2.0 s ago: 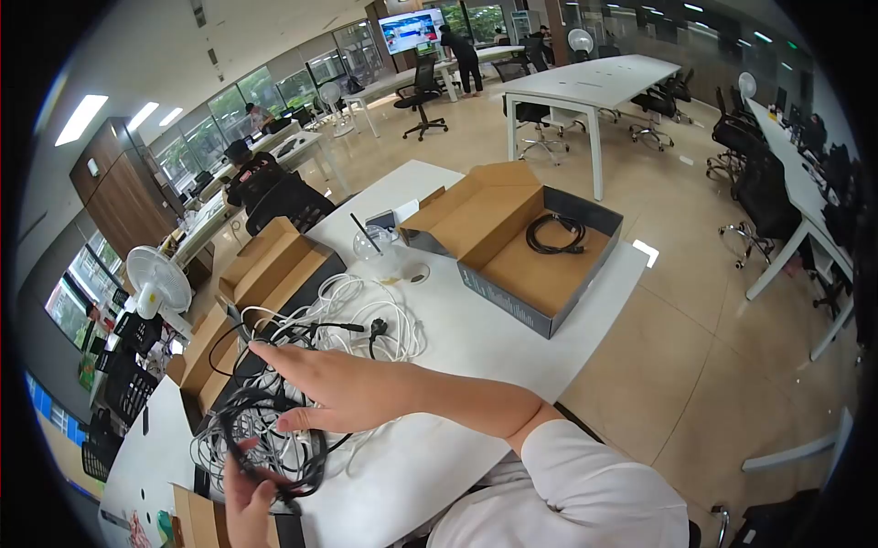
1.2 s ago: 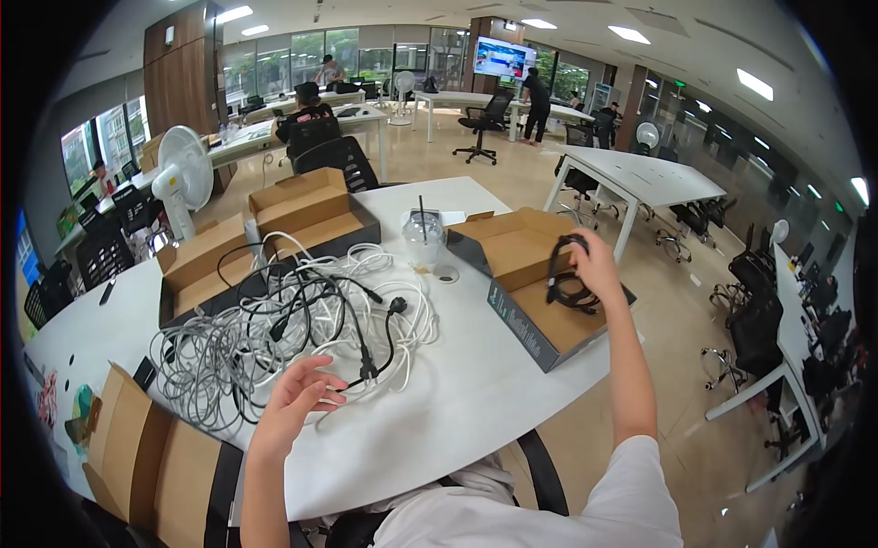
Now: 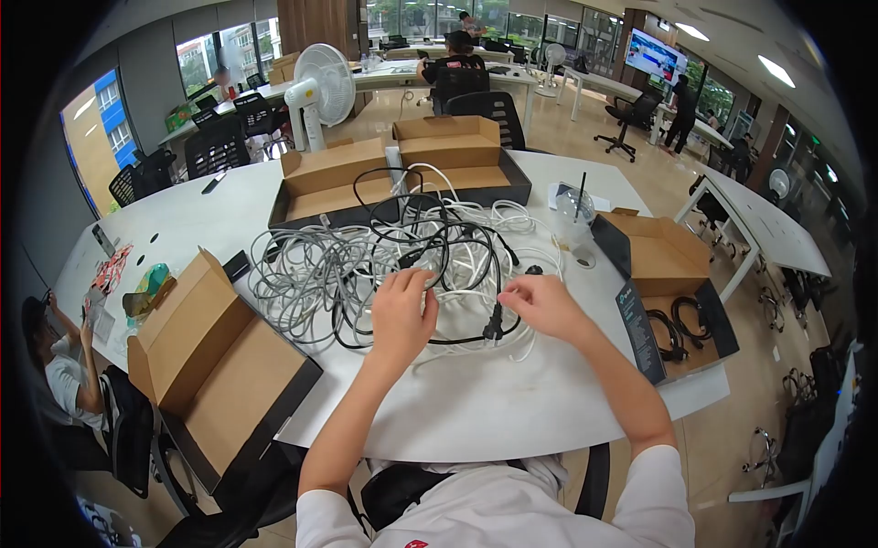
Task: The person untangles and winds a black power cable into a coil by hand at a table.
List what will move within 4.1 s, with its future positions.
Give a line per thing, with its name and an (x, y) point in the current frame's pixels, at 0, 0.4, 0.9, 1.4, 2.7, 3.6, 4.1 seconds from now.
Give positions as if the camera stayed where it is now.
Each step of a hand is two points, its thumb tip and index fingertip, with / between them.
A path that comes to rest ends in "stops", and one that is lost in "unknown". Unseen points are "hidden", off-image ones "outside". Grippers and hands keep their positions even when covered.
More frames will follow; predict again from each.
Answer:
thick black power cable: (460, 260) (461, 255) (460, 236) (430, 230) (454, 223) (477, 229) (471, 230)
left hand: (428, 293)/(429, 277) (414, 301)/(411, 286) (421, 308)/(419, 290) (411, 282)/(393, 253) (497, 221)/(518, 208) (474, 217)/(482, 212) (483, 238)/(480, 230)
right hand: (501, 300)/(511, 298) (509, 279)/(518, 283) (545, 229)/(533, 233) (546, 239)/(529, 214) (519, 274)/(511, 231) (581, 220)/(593, 230) (555, 261)/(565, 214)

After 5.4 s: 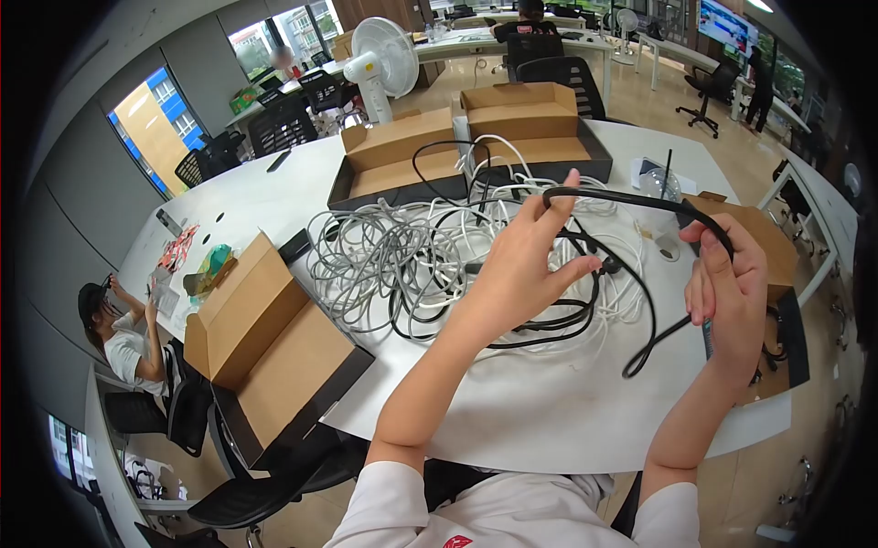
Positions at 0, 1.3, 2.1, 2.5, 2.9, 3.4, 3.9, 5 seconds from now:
thick black power cable: (631, 226) (570, 239) (708, 250) (680, 241) (662, 244) (683, 224) (586, 239) (626, 328)
left hand: (594, 265)/(575, 179) (527, 202)/(517, 138) (626, 399)/(640, 332) (606, 372)/(604, 350) (607, 338)/(619, 289) (625, 377)/(621, 231) (499, 213)/(525, 237) (577, 256)/(550, 294)
right hand: (710, 231)/(683, 231) (575, 286)/(589, 286) (786, 225)/(766, 235) (747, 229)/(733, 234) (702, 241)/(690, 234) (701, 245)/(696, 258) (648, 259)/(642, 231) (672, 285)/(605, 259)

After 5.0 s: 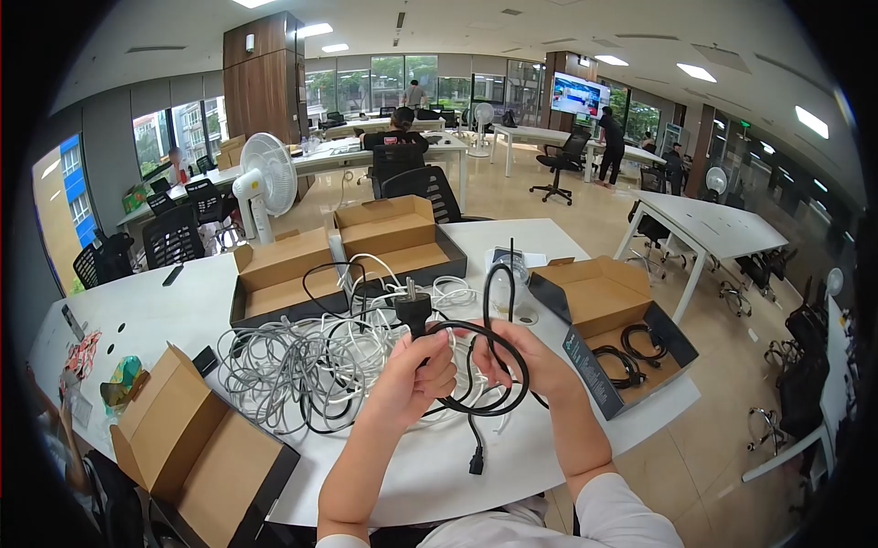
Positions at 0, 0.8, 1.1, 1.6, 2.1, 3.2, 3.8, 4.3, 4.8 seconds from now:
thick black power cable: (480, 363) (451, 352) (453, 361) (463, 376) (457, 357) (380, 355) (375, 369) (375, 348) (448, 360)
left hand: (437, 329)/(427, 355) (427, 323)/(429, 337) (431, 330)/(425, 327) (436, 341)/(442, 341) (411, 340)/(405, 322) (316, 334)/(339, 349) (292, 344)/(318, 369) (290, 333)/(311, 346) (394, 332)/(404, 354)
right hand: (498, 329)/(459, 329) (489, 326)/(479, 310) (483, 353)/(468, 356) (491, 353)/(472, 354) (503, 342)/(488, 345) (506, 355)/(500, 337) (466, 343)/(472, 296) (479, 343)/(465, 332) (530, 296)/(505, 297)

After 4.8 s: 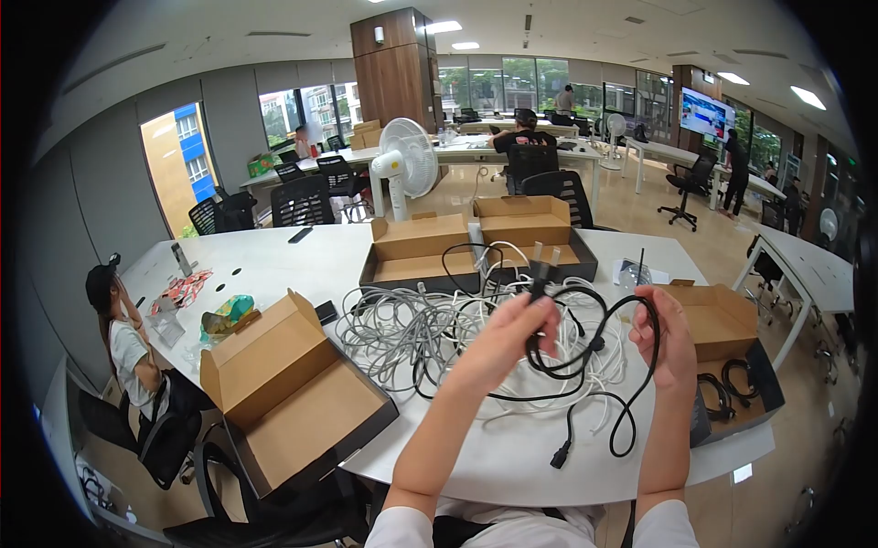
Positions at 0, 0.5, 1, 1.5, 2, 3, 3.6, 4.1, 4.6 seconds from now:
thick black power cable: (583, 336) (597, 339) (593, 341) (585, 354) (586, 361) (549, 311) (455, 276) (548, 303) (576, 325)
left hand: (545, 299)/(548, 321) (593, 321)/(605, 330) (600, 327)/(604, 326) (592, 372)/(582, 368) (577, 328)/(583, 346) (497, 280)/(509, 304) (388, 267)/(403, 285) (496, 267)/(507, 284) (562, 312)/(570, 299)
right hand: (661, 291)/(639, 289) (618, 324)/(613, 292) (603, 339)/(613, 307) (630, 344)/(642, 296) (634, 344)/(601, 341) (609, 351)/(608, 333) (552, 385)/(557, 347) (622, 296)/(600, 291) (621, 300)/(600, 310)

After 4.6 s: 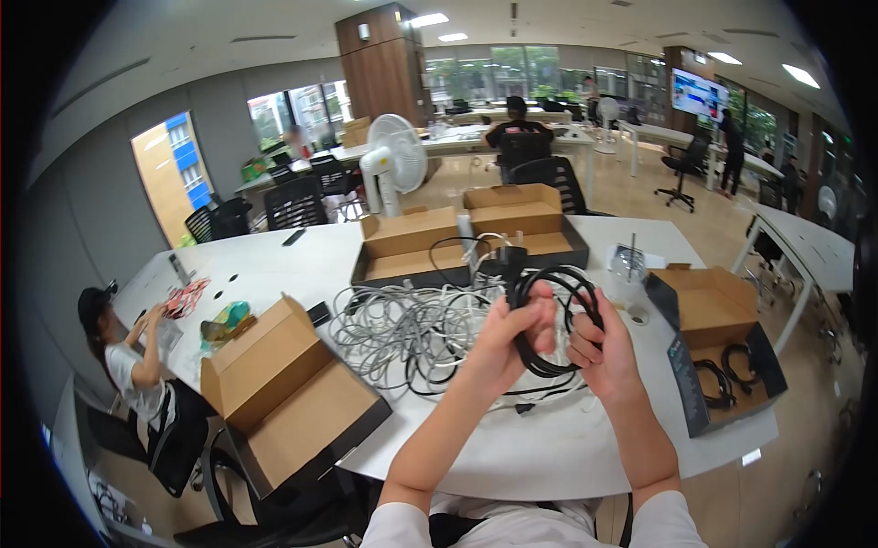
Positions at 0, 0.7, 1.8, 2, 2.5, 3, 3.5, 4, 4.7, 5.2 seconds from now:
thick black power cable: (553, 319) (538, 330) (561, 355) (570, 351) (506, 292) (518, 293) (523, 303) (494, 289) (547, 306) (570, 330)
left hand: (534, 307)/(544, 293) (512, 294)/(541, 293) (571, 329)/(579, 315) (570, 331)/(585, 312) (471, 271)/(476, 280) (469, 274)/(479, 283) (469, 276)/(484, 283) (445, 270)/(454, 272) (515, 285)/(522, 308) (551, 302)/(549, 328)
right hand: (603, 291)/(580, 303) (578, 304)/(557, 303) (551, 399)/(555, 408) (568, 382)/(562, 384) (573, 342)/(574, 327) (618, 277)/(594, 269) (595, 314)/(590, 334) (560, 348)/(563, 348) (579, 314)/(599, 317) (610, 302)/(583, 294)

